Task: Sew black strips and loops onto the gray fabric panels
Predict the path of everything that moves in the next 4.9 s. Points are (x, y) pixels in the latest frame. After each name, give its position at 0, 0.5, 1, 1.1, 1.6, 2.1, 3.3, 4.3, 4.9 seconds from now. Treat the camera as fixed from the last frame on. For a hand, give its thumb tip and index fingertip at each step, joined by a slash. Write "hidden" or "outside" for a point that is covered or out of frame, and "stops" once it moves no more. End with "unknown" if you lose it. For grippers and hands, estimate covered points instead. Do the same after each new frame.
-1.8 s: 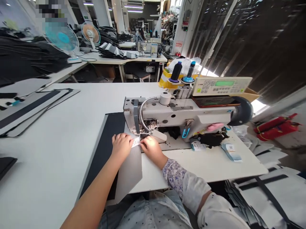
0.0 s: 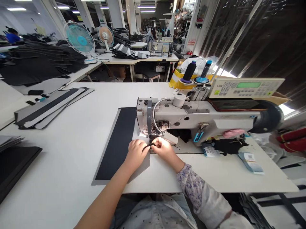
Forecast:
gray fabric panel with black stripe: (123, 146) (123, 145) (124, 138) (125, 136) (129, 128) (129, 126) (114, 144) (117, 134) (115, 131)
small white label: hidden hidden hidden hidden hidden hidden (127, 128) (128, 119) (127, 116)
small black fabric loop: (152, 144) (149, 138) hidden hidden hidden hidden (134, 126) (135, 116) (134, 114)
left hand: (148, 147)/(147, 149) (144, 144)/(147, 141) (143, 141)/(145, 140) (143, 145)/(145, 143) (141, 140)/(143, 139) (142, 138)/(143, 137) (146, 157)/(150, 148) (140, 142)/(145, 140) (141, 137)/(144, 134)
right hand: (153, 146)/(151, 146) (151, 138)/(151, 136) (147, 158)/(147, 158) (147, 156)/(146, 156) (149, 145)/(147, 142) (149, 143)/(148, 140) (151, 155)/(154, 159) (150, 145)/(149, 144) (150, 142)/(150, 140)

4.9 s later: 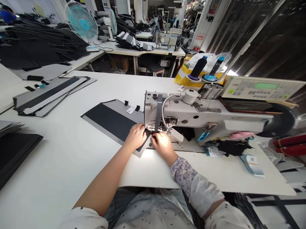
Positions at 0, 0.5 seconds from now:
gray fabric panel with black stripe: (118, 124) (106, 153)
small white label: (131, 110) (113, 129)
small black fabric loop: (138, 108) (119, 122)
left hand: (144, 132)/(146, 130) (145, 139)/(149, 134)

